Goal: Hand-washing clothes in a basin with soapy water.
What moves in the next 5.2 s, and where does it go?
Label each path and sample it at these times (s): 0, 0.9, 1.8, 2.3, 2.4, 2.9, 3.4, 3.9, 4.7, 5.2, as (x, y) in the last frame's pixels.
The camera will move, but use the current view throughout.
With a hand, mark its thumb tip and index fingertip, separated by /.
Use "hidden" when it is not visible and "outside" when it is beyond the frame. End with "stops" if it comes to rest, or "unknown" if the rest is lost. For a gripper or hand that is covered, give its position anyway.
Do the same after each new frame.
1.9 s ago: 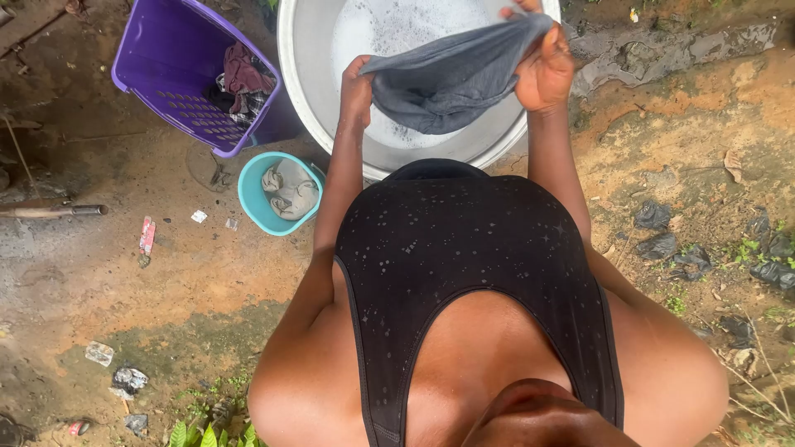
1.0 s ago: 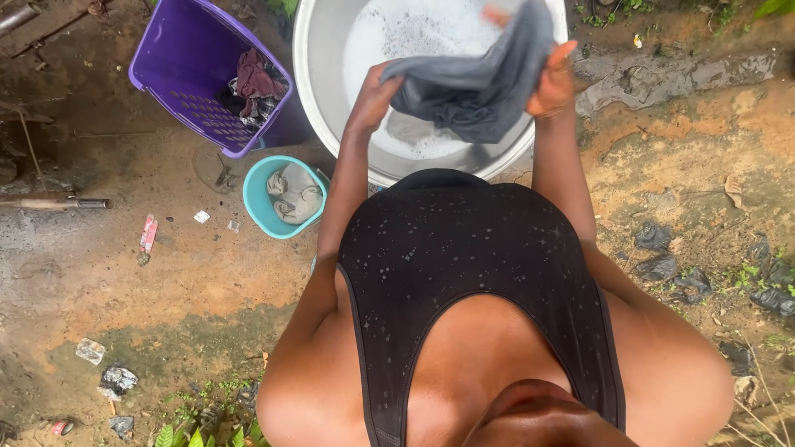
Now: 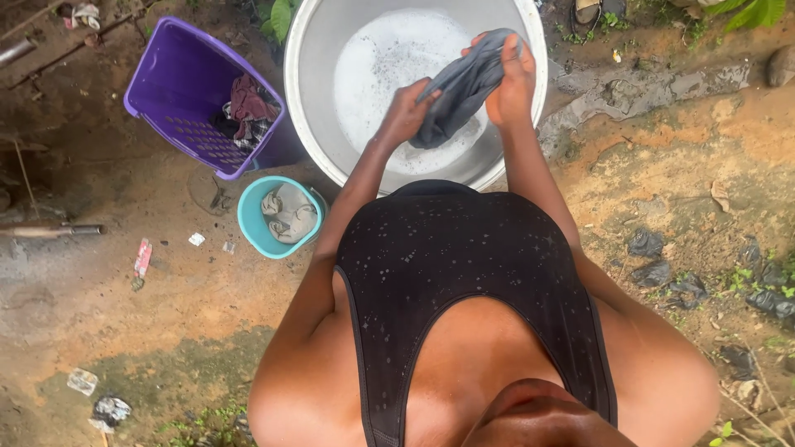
dark grey underwear: (462, 89) (438, 124) (450, 97) (466, 84) (456, 96) (437, 123) (445, 110) (479, 80) (437, 85) (432, 100)
left hand: (440, 96)/(441, 98) (435, 85)/(447, 91) (421, 97)/(425, 96) (429, 110)/(431, 102) (420, 91)/(433, 87) (434, 78)/(444, 82) (448, 77)/(442, 90) (429, 101)/(431, 107) (410, 48)/(425, 37) (424, 66)/(439, 77)
right hand: (515, 39)/(487, 42) (426, 63)/(438, 81) (501, 79)/(472, 49) (531, 33)/(504, 16) (513, 33)/(507, 23) (416, 67)/(423, 75) (434, 109)/(445, 103) (572, 38)/(541, 14) (437, 41)/(439, 34) (409, 67)/(421, 85)

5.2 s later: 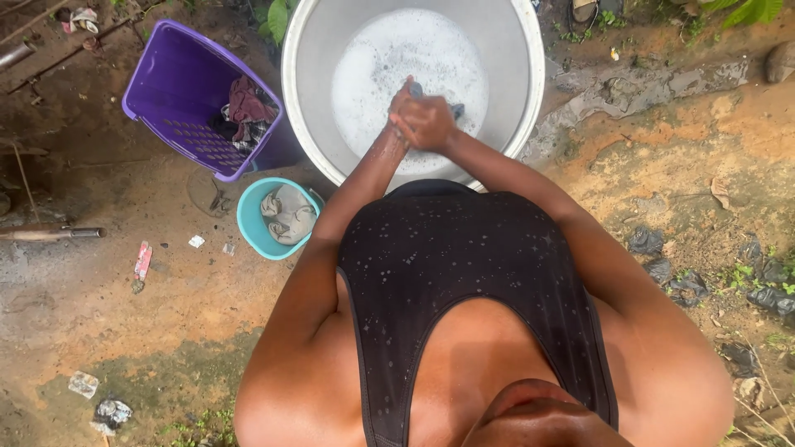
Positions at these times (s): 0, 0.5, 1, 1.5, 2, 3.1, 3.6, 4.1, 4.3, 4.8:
dark grey underwear: (435, 101) (432, 108) (435, 115) (451, 82) (434, 133) (447, 68) (413, 54) (413, 75) (409, 133) (401, 165)
left hand: (427, 67)/(442, 78) (425, 84)/(412, 91) (429, 84)/(436, 79) (413, 85)/(427, 76) (426, 76)/(440, 83) (353, 89)/(352, 85) (241, 38)/(235, 40) (309, 120)/(323, 105) (370, 200)/(371, 188) (349, 184)/(335, 183)
right hand: (412, 67)/(424, 86) (439, 95)/(449, 96) (438, 126)/(437, 86) (512, 24)/(499, 7) (413, 68)/(423, 90) unknown

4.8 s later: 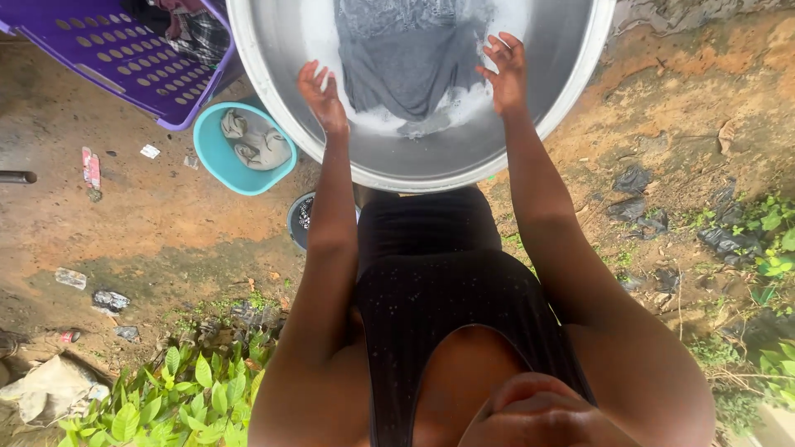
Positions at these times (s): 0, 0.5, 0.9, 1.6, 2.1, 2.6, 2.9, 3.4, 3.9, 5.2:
dark grey underwear: (407, 55) (398, 61) (408, 49) (400, 42) (418, 65) (412, 94) (424, 92) (427, 54) (437, 28) (435, 32)
left hand: (336, 75)/(317, 68) (374, 135)/(378, 87) (388, 118)/(377, 102) (389, 58)/(393, 66) (403, 27)/(427, 31) (427, 6)/(447, 9) (449, 7)/outside outside outside (344, 20)/(350, 33)
right hand: (486, 56)/(491, 50) (423, 125)/(422, 87) (434, 105)/(436, 90) (405, 65)/(397, 50) (404, 13)/(411, 1) (411, 50)/(425, 38) (441, 11)/(427, 17) (453, 36)/(450, 25) outside outside

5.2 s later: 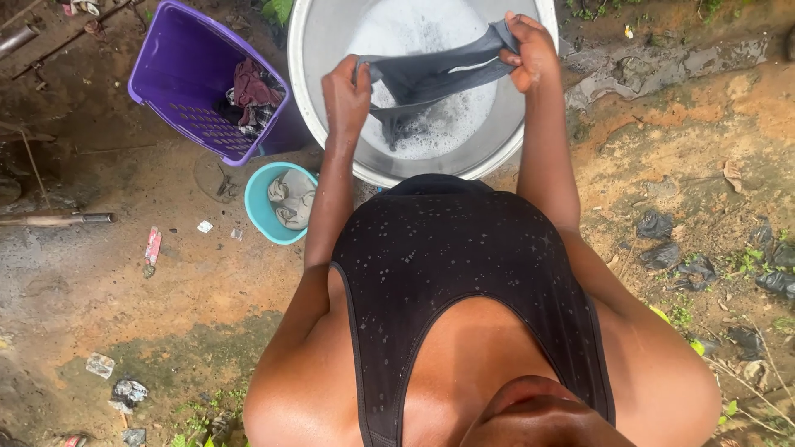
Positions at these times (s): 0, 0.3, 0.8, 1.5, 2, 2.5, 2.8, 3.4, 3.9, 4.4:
dark grey underwear: (426, 78) (402, 86) (428, 70) (404, 89) (446, 105) (439, 129) (443, 111) (442, 136) (418, 90) (435, 132)
left hand: (363, 62)/(368, 73) (294, 69)/(295, 57) (319, 60)/(310, 46) (338, 56)/(337, 46) (441, 115)/(432, 110) (435, 72)/(450, 75) (431, 74)/(446, 82) (428, 93)/(443, 96) (430, 81)/(442, 84) (417, 84)/(441, 92)
right hand: (510, 17)/(506, 21) (514, 52)/(508, 33) (573, 10)/(580, 15) (461, 118)/(473, 101) (499, 28)/(490, 39) (407, 74)/(424, 95) (425, 44)/(437, 68) (419, 92)/(420, 103) (409, 104)/(424, 119) (432, 79)/(427, 84)

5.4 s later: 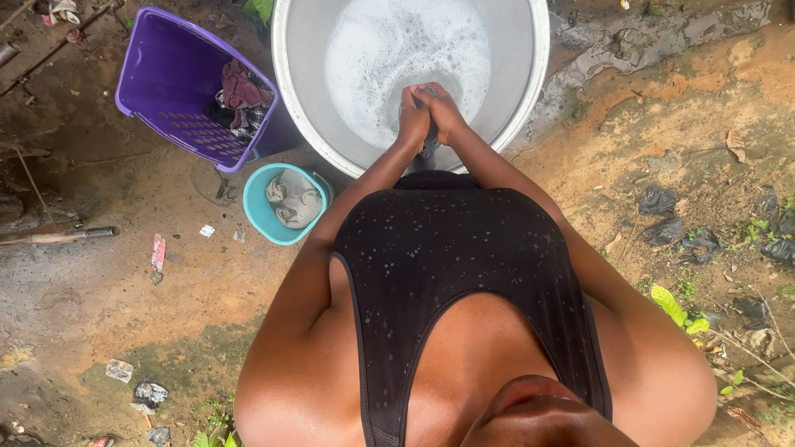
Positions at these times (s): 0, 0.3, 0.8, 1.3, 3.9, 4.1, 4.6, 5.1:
dark grey underwear: (430, 139) (450, 100) (446, 104) (429, 100) (454, 64) (439, 115) (433, 121) (409, 63)
left hand: (425, 95)/(425, 89) (440, 103)/(443, 89) (446, 106)/(445, 96) (412, 75)/(425, 82) (333, 112)/(327, 116) (369, 175)/(356, 179) (341, 123)/(336, 126) (312, 92)/(309, 82)
right hand: (418, 87)/(421, 83) (456, 69)/(451, 63) (477, 35)/(466, 61) (443, 82)/(445, 75) (612, 26)/(612, 40) (536, 124)/(539, 127) (536, 102)/(537, 101) (614, 4)/(606, 12)

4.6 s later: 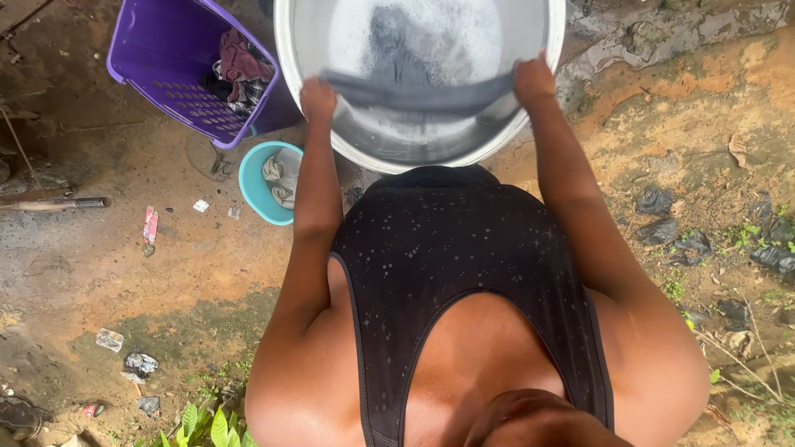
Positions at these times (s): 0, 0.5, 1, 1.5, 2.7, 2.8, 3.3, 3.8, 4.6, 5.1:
dark grey underwear: (417, 84) (389, 11) (410, 87) (405, 63) (438, 108) (446, 101) (424, 54) (428, 42) (427, 70) (420, 19)
left hand: (322, 79)/(317, 82) (287, 36)/(285, 25) (360, 145)/(357, 151) (433, 88)/(439, 98) (430, 71)/(444, 76) (440, 78)/(452, 82) (424, 51)/(438, 58) outside (438, 96)/(410, 45) (440, 66)/(439, 59)
right hand: (525, 72)/(526, 71) outside (468, 125)/(468, 123) (423, 74)/(424, 72) (432, 55)/(433, 64) (434, 54)/(432, 59) (408, 64)/(440, 46) (428, 61)/(424, 49) (423, 73)/(429, 69) (411, 1)/outside

